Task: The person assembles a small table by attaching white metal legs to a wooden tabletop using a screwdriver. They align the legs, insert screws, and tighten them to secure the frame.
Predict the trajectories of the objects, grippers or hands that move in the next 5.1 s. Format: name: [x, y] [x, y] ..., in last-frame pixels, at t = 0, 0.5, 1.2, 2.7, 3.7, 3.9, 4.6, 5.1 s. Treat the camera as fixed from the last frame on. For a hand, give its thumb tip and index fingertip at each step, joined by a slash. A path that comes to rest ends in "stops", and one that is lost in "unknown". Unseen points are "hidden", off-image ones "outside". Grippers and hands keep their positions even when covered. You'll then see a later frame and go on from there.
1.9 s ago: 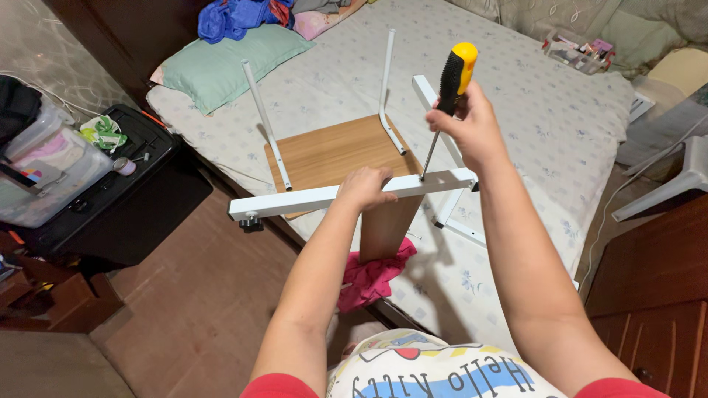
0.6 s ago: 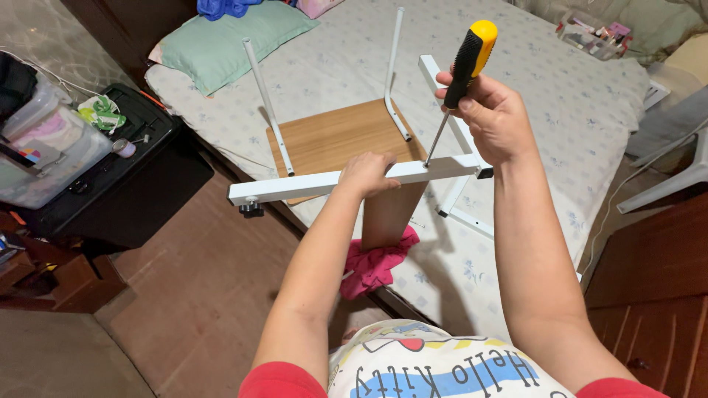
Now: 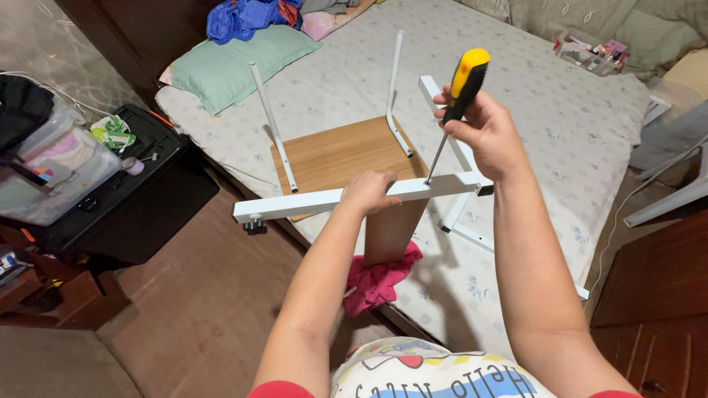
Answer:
right hand: [443, 126]/[451, 98] [447, 128]/[450, 100] [443, 120]/[467, 101] [446, 120]/[450, 100] [454, 123]/[450, 104] [455, 114]/[458, 100] [440, 106]/[449, 98] [442, 118]/[451, 104]

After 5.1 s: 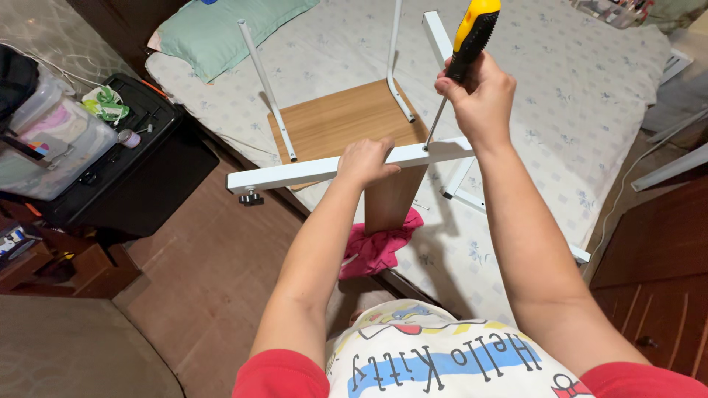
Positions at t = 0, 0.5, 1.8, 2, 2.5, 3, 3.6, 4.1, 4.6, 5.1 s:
yellow and black screwdriver: [460, 61] [453, 58] [460, 67] [449, 66] [458, 72] [462, 52] [464, 62] [451, 116] [448, 114] [446, 56]
left hand: [397, 170]/[386, 152] [396, 172]/[385, 156] [399, 171]/[389, 153] [396, 172]/[389, 153] [396, 173]/[387, 155] [399, 168]/[391, 149] [400, 170]/[391, 152] [390, 172]/[396, 142] [370, 171]/[365, 153] [373, 170]/[383, 141]
right hand: [443, 80]/[453, 64] [429, 59]/[441, 44] [439, 74]/[451, 69] [443, 86]/[438, 68] [441, 92]/[451, 71] [445, 75]/[458, 61] [447, 78]/[458, 57] [440, 123]/[442, 113] [437, 119]/[438, 111] [442, 43]/[444, 35]

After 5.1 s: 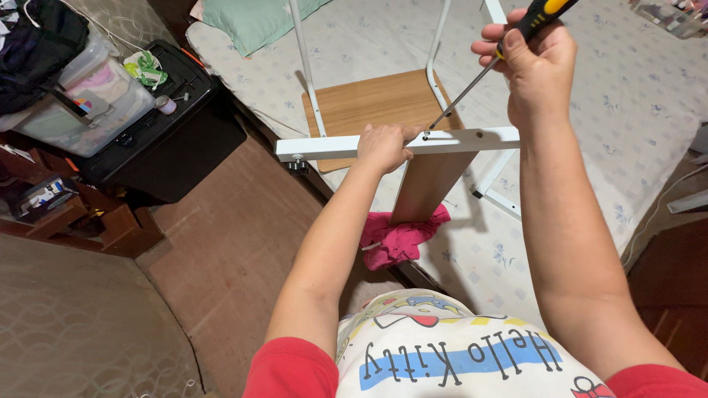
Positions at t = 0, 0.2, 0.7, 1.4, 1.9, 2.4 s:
yellow and black screwdriver: [511, 40] [507, 38] [494, 29] [469, 29] [470, 42] [477, 45]
left hand: [411, 157]/[425, 128] [409, 158]/[428, 125] [406, 158]/[426, 126] [409, 157]/[416, 129] [402, 169]/[412, 147] [401, 167]/[403, 155]
right hand: [510, 26]/[512, 18] [499, 31]/[501, 22] [480, 33]/[484, 18] [468, 40]/[464, 15] [479, 49]/[460, 17] [465, 64]/[470, 33]

